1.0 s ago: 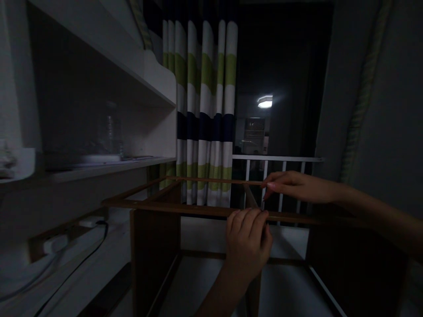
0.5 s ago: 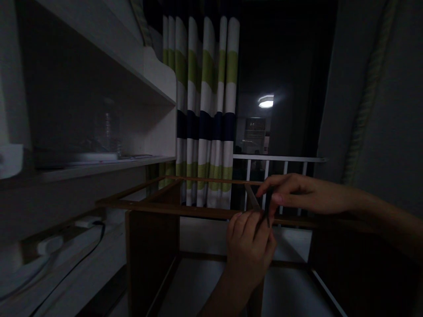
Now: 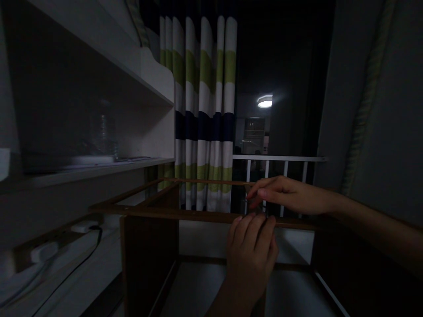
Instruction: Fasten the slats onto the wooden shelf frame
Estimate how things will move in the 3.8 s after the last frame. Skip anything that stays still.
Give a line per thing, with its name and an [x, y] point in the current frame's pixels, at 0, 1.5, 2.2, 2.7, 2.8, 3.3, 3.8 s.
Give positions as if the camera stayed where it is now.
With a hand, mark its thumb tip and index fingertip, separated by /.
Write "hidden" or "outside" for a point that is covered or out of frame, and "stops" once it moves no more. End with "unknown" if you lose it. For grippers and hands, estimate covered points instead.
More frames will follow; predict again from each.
small metal hex key: [246, 203] hidden [247, 227] hidden hidden hidden hidden
left hand: [269, 233]/[273, 219] [269, 233]/[272, 221] [266, 233]/[268, 229] [265, 230]/[268, 223] [265, 229]/[270, 222] [268, 226]/[270, 220] [269, 223]/[271, 223]
right hand: [259, 193]/[253, 211] [268, 208]/[259, 211] [260, 225]/[253, 228] [243, 207]/[254, 209] [246, 203]/[250, 205] [257, 202]/[248, 202] [244, 202]/[257, 207]

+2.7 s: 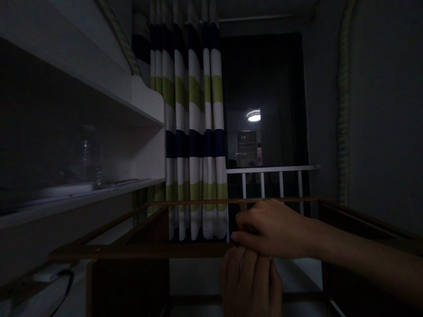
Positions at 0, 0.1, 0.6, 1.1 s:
left hand: [263, 264]/[266, 254] [263, 262]/[269, 252] [266, 259]/[269, 249] [268, 254]/[270, 253]
right hand: [236, 236]/[249, 237] [241, 229]/[245, 231] [253, 226]/[243, 228] [238, 229]/[254, 233]

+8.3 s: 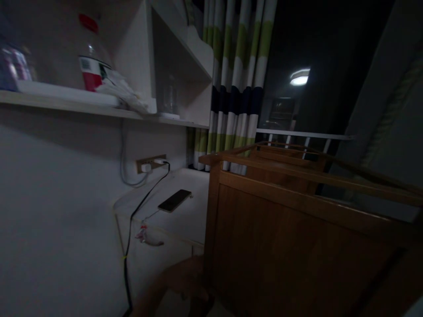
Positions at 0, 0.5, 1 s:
wooden shelf frame: [297, 233] [262, 214] [238, 209]
left hand: [206, 308]/[222, 272] [180, 274]/[188, 257] [175, 250]/[177, 241]

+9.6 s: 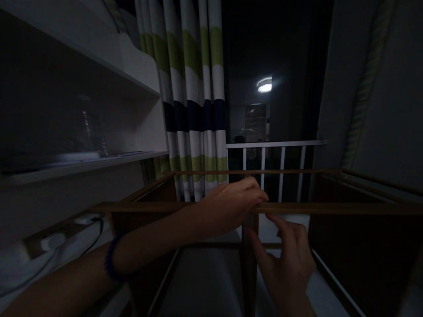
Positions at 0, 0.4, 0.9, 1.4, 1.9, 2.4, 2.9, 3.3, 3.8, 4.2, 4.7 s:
small metal hex key: hidden hidden hidden hidden hidden hidden [246, 187] [241, 186] [248, 196] [249, 198] [253, 201]
left hand: [255, 201]/[266, 202] [255, 204]/[266, 202] [258, 206]/[267, 205] [254, 221]/[267, 208] [253, 231]/[246, 223] [259, 216]/[252, 211] [259, 215]/[252, 206] [258, 216]/[253, 208] [252, 253]/[251, 251] [263, 218]/[247, 210] [262, 218]/[244, 209]
right hand: [255, 228]/[270, 217] [256, 223]/[266, 218] [255, 223]/[264, 217] [255, 225]/[262, 217] [276, 225]/[278, 217] [266, 204]/[261, 205] [262, 204]/[253, 209] [262, 208]/[257, 210] [263, 210]/[265, 206] [259, 203]/[261, 202] [258, 201]/[259, 199]

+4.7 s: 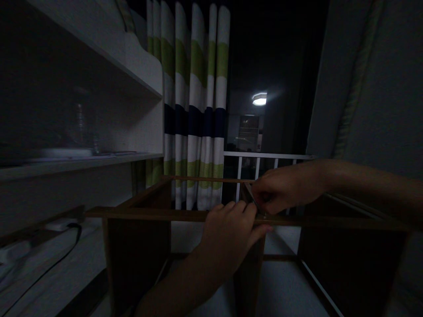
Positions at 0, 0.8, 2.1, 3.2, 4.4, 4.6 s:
small metal hex key: [260, 211] [259, 209] hidden [270, 209] [290, 214] [278, 208]
left hand: [268, 229]/[250, 219] [269, 229]/[253, 213] [263, 214]/[265, 218] [266, 216]/[267, 223] [264, 216]/[266, 223] [262, 216]/[265, 222]
right hand: [265, 211]/[266, 209] [270, 211]/[269, 211] [270, 210]/[270, 212] [271, 203]/[265, 210] [282, 212]/[265, 214] [277, 214]/[264, 212]

